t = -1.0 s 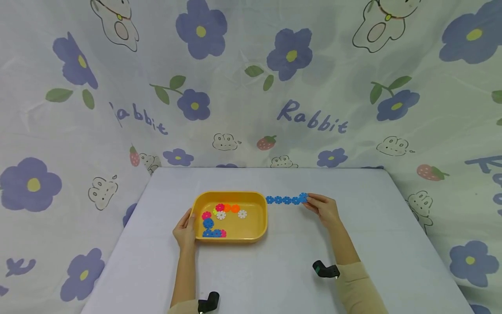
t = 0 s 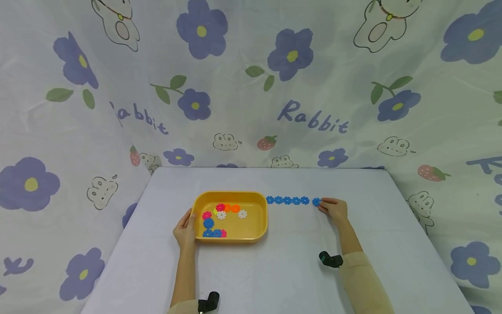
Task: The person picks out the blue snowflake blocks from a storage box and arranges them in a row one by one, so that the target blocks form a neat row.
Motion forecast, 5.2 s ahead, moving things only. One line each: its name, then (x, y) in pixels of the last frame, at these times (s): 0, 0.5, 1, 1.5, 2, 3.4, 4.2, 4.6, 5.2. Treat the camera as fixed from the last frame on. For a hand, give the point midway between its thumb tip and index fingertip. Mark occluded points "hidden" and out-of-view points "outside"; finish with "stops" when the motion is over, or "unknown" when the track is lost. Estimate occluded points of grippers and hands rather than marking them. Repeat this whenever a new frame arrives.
right hand: (319, 202) (323, 201) (321, 197) (319, 199) (301, 197) (211, 223) (193, 227) (194, 224) (198, 225)

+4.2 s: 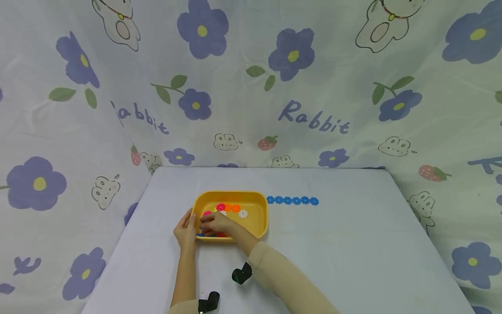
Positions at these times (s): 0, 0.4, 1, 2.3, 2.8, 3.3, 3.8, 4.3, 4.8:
blue snowflake block: (206, 225) (205, 226) (203, 223) (214, 215) (228, 210) (245, 203) (263, 198) (287, 197) (308, 195)
right hand: (194, 227) (195, 224) (198, 225) (208, 215) (223, 208) (241, 202) (262, 198) (287, 197) (308, 196)

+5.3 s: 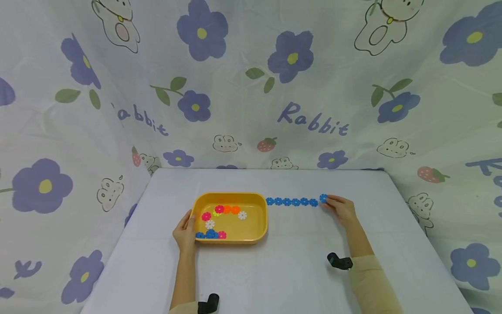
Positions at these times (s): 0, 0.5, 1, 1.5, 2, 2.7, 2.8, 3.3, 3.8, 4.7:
right hand: (324, 199) (329, 203) (331, 205) (329, 207) (331, 203) (328, 203) (325, 203) (300, 204) (277, 204) (240, 209)

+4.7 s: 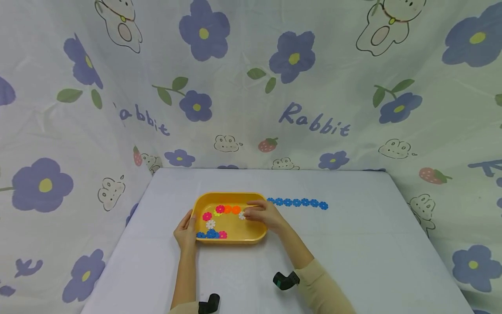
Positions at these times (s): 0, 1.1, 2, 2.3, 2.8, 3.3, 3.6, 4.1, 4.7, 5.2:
blue snowflake block: (212, 234) (212, 234) (210, 231) (209, 230) (222, 215) (226, 207) (228, 207) (227, 211) stops
pink snowflake block: (223, 235) (223, 235) (214, 231) (211, 229) (227, 214) (230, 211) (231, 207) (237, 202) (236, 209) hidden
right hand: (241, 209) (209, 228) (194, 238) (201, 232) (219, 214) (224, 208) (226, 203) (234, 201) (232, 207) (220, 212)

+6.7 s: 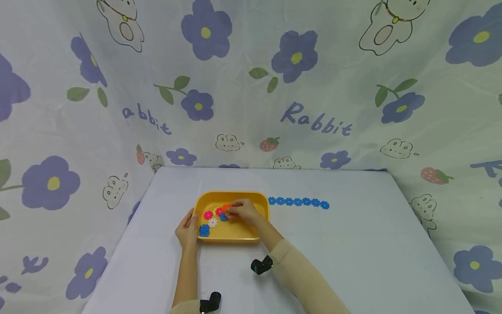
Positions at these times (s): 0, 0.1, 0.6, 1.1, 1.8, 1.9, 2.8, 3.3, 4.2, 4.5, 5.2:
blue snowflake block: (224, 217) (224, 217) (224, 217) (224, 217) hidden hidden (226, 220) (227, 207) (251, 199) (265, 200) (305, 197)
right hand: (222, 209) (223, 207) (228, 204) (225, 206) (214, 216) (214, 217) (220, 222) (223, 207) (249, 198) (264, 199) (306, 198)

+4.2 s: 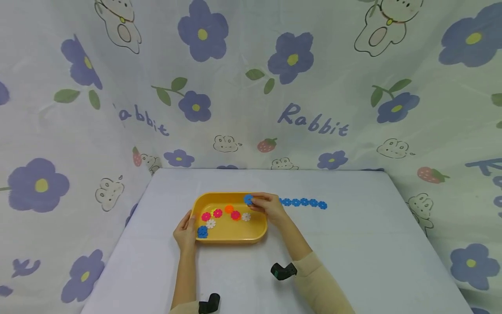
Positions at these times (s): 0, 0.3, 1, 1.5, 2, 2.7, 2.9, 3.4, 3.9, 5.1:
blue snowflake block: (249, 200) (263, 200) (303, 197) (328, 199) (337, 205) (332, 204) stops
right hand: (247, 199) (262, 200) (303, 198) (329, 201) (340, 207) (339, 205) (340, 203) (335, 202) (334, 204) (303, 212)

